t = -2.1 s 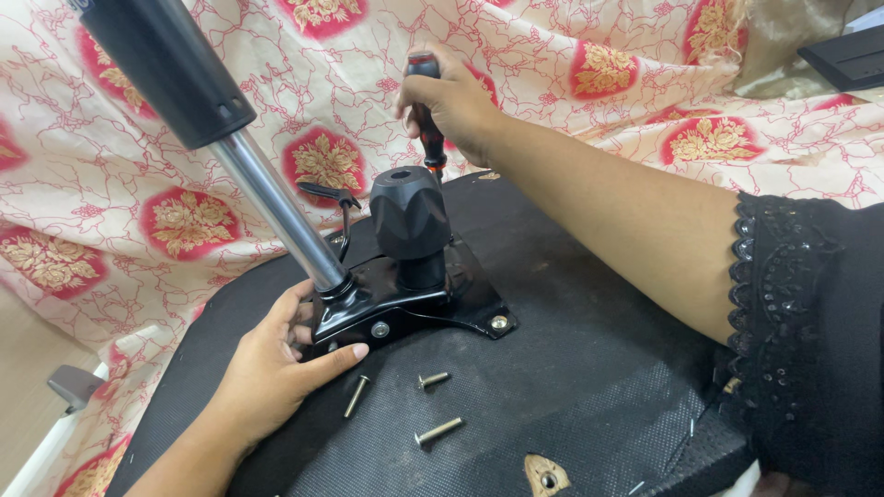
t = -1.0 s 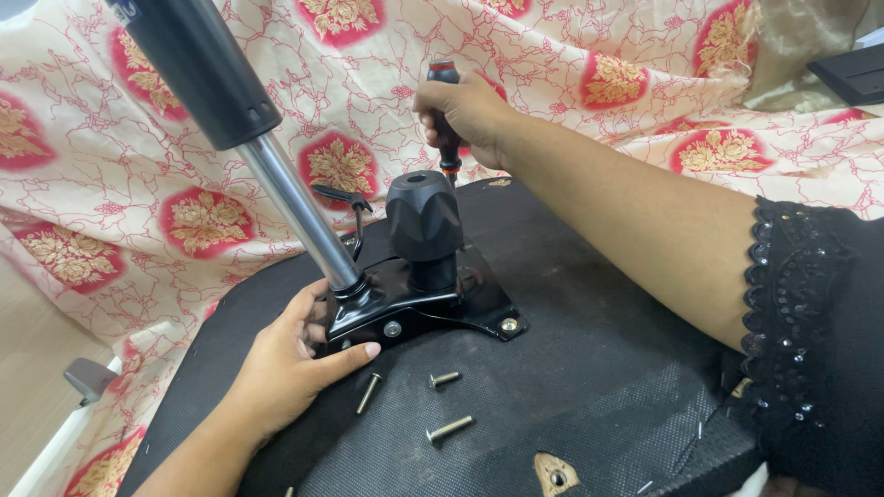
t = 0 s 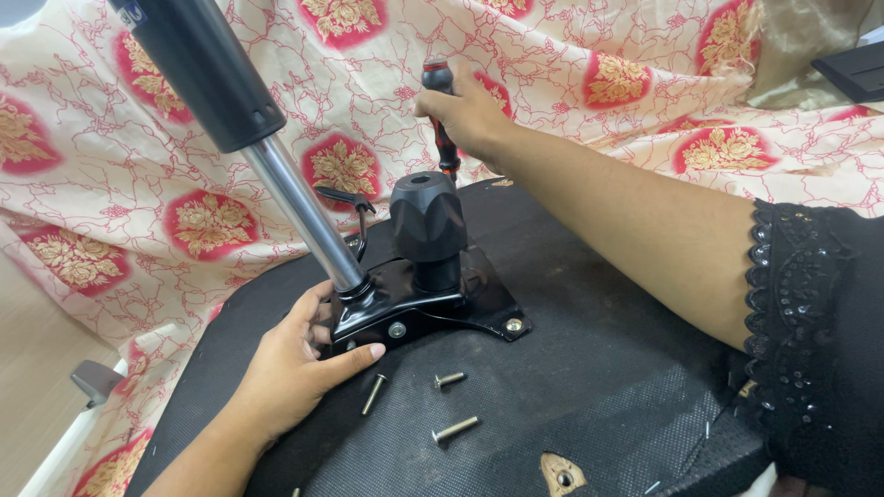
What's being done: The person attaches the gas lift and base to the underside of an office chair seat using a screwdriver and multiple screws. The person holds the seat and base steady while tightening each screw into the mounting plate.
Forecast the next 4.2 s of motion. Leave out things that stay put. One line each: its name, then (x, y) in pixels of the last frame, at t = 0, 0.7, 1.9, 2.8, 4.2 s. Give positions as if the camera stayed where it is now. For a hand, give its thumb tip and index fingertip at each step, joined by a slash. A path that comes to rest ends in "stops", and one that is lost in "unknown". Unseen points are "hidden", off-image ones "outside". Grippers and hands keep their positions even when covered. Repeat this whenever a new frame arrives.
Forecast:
red and black screwdriver: (447, 149) (451, 150) (406, 188) (422, 236) (410, 235)
left hand: (375, 354)/(344, 282) (374, 353)/(343, 283) (371, 370)/(341, 290) (368, 380)/(340, 294) (363, 376)/(338, 291)
right hand: (413, 103)/(433, 87) (419, 106)/(423, 113) (434, 213)/(444, 207) (463, 237)/(441, 235) (437, 247)/(418, 242)

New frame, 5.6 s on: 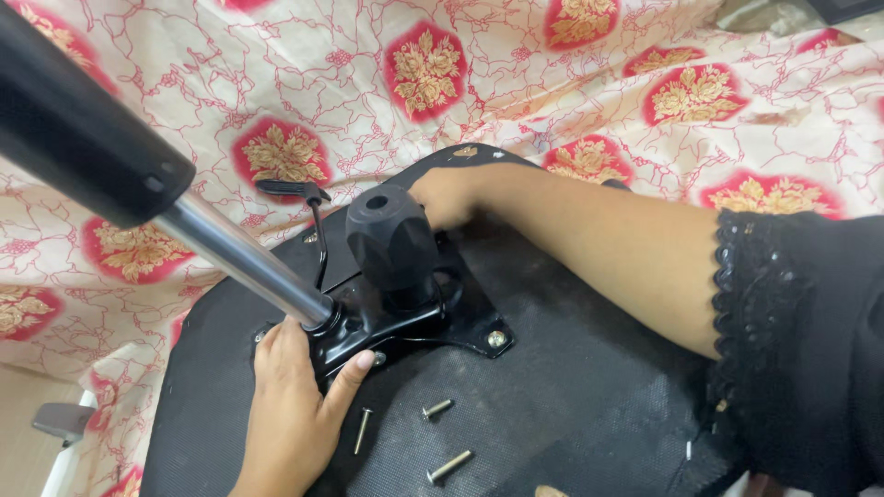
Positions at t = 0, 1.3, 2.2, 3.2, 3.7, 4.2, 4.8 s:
red and black screwdriver: hidden (536, 79) (518, 77) (458, 84) (442, 86) (440, 83) (436, 94)
left hand: (368, 355)/(306, 306) (352, 296)/(279, 244) (349, 338)/(253, 305) (351, 339)/(264, 318) stops
right hand: (416, 240)/(412, 221) (527, 61)/(523, 33) (519, 54)/(515, 32) (453, 68)/(453, 45) (432, 66)/(436, 55) (441, 68)/(423, 67) (409, 67)/(401, 46)

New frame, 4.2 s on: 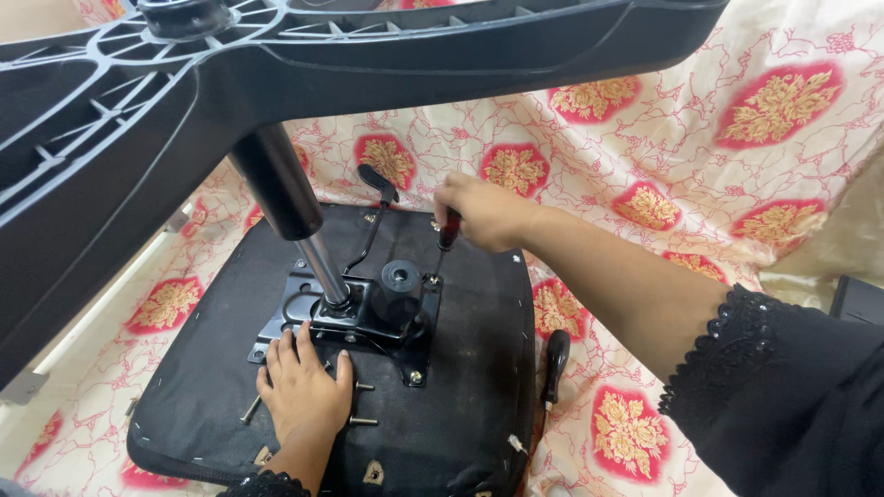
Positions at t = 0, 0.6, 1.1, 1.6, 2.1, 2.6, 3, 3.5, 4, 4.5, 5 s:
right hand: (452, 226)/(443, 216) (434, 214)/(435, 198) (439, 231)/(431, 224) (436, 211)/(436, 199) (435, 227)/(457, 216) (427, 226)/(438, 195) (443, 234)/(433, 220) (415, 205)/(439, 192) (435, 223)/(434, 206) (431, 208)/(432, 192) (450, 230)/(438, 234)

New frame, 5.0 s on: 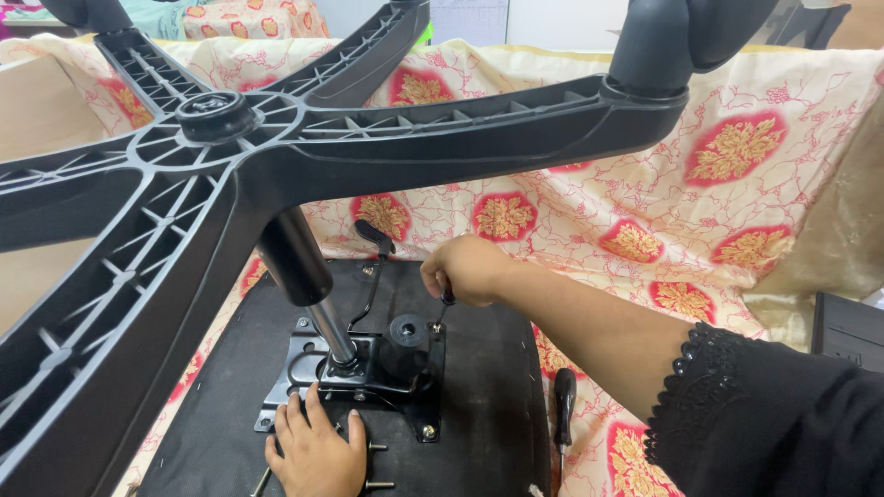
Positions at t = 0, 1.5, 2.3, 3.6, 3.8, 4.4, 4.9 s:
right hand: (454, 283)/(442, 288) (427, 268)/(432, 258) (441, 292)/(447, 270) (460, 292)/(447, 283) (431, 281)/(431, 271) (445, 275)/(445, 261) (435, 269)/(441, 250)

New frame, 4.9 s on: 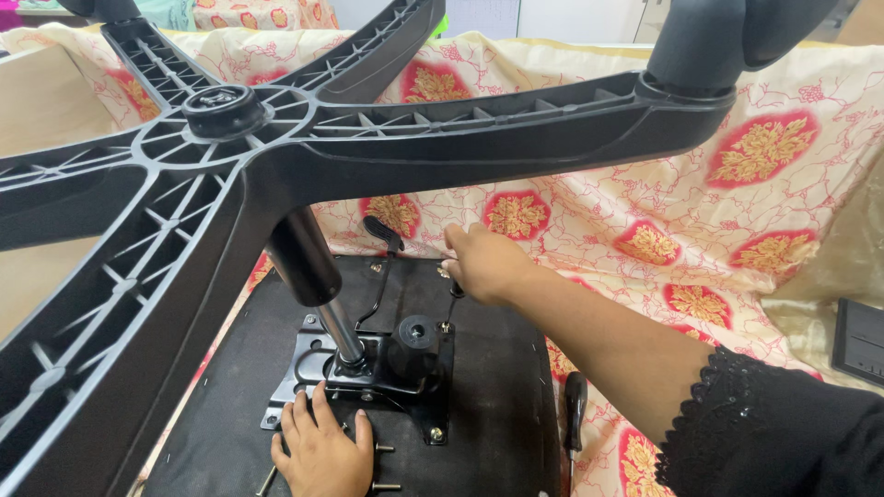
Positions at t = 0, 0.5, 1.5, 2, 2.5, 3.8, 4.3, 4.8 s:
right hand: (445, 269)/(452, 250) (446, 267)/(452, 250) (449, 278)/(455, 264) (461, 289)/(444, 270) (460, 281)/(452, 266) (460, 287)/(455, 274) (436, 282)/(443, 255) (469, 292)/(464, 275)

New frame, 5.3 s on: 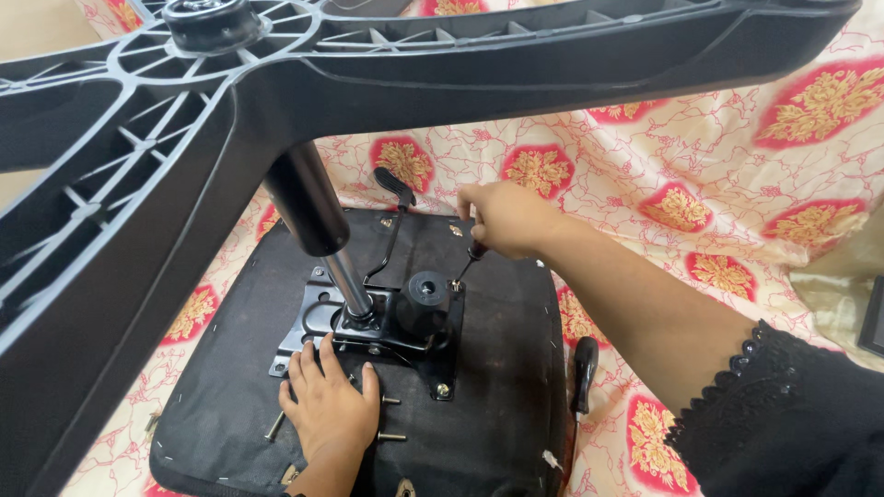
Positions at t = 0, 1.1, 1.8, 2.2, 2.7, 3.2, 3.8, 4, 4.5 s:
red and black screwdriver: (478, 247) (483, 239) (487, 240) (488, 236) (473, 246) (471, 242) (448, 246) (451, 256) (482, 251)
right hand: (480, 235)/(469, 215) (479, 226)/(492, 203) (491, 254)/(493, 234) (494, 227)/(485, 206) (472, 238)/(464, 230) (468, 238)/(461, 224) (443, 235)/(441, 220) (443, 221)/(439, 219) (476, 225)/(477, 207)

